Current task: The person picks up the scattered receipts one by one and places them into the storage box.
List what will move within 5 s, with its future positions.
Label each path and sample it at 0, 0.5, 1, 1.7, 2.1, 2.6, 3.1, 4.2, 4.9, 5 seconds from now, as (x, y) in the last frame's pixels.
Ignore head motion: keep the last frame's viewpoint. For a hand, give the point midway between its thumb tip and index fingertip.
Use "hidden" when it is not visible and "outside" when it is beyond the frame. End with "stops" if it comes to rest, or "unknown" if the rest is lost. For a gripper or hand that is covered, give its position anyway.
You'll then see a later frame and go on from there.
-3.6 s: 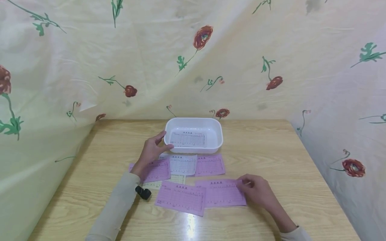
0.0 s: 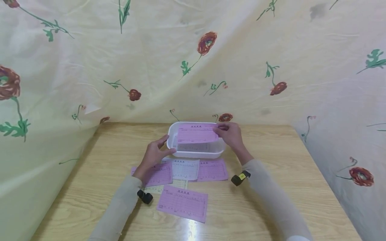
pink receipt: (198, 134) (192, 138) (188, 141) (189, 144) stops
right hand: (221, 128) (213, 131) (209, 133) (211, 131) (222, 134) (234, 147) (232, 159) (228, 163) (236, 164) (237, 165)

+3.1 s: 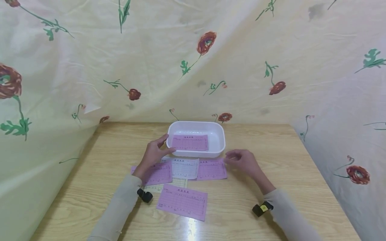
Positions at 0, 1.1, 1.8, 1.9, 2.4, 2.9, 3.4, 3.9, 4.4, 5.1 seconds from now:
pink receipt: (209, 169) (209, 169) (214, 170) (215, 170) (220, 171) (227, 168) (231, 167) (231, 159) (224, 146) (209, 134)
right hand: (232, 158) (228, 162) (235, 163) (236, 164) (242, 164) (251, 163) (256, 161) (255, 154) (249, 141) (234, 129)

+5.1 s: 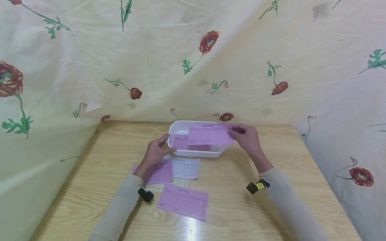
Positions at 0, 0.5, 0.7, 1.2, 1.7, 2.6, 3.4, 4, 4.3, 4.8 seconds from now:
pink receipt: (210, 134) (201, 132) (197, 133) (191, 137) (190, 141) stops
right hand: (235, 129) (224, 128) (219, 129) (213, 131) (211, 133) (216, 132) (217, 163) (215, 185) (215, 191) (213, 195)

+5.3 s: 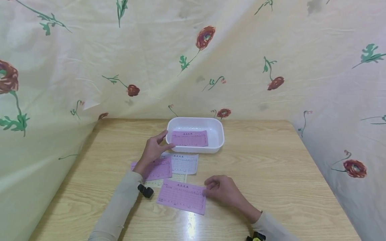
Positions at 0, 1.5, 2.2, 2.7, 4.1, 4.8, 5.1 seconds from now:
pink receipt: (182, 196) (186, 194) (190, 189) (195, 179) (198, 138) (197, 130) (195, 131)
right hand: (210, 190) (210, 184) (215, 179) (220, 170) (225, 132) (221, 124) (219, 124)

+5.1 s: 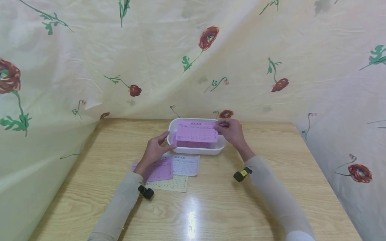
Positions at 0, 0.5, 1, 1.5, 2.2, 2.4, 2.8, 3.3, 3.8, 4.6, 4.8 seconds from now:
pink receipt: (197, 132) (193, 136) (191, 138) stops
right hand: (221, 126) (215, 128) (213, 129) (216, 124) (213, 144) (211, 151) (207, 157) (205, 160) (203, 163) (204, 163) (206, 161)

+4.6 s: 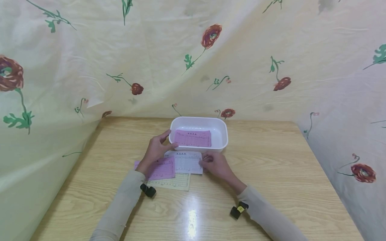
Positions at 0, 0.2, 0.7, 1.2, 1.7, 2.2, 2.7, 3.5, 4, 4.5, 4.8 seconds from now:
white receipt: (184, 163) (186, 161) (193, 161) (198, 162) (204, 151) (204, 137) (203, 130) (196, 131) (192, 134) (192, 139) (192, 138)
right hand: (206, 161) (208, 160) (216, 160) (224, 160) (231, 151) (230, 138) (228, 130) (218, 130) (213, 131) stops

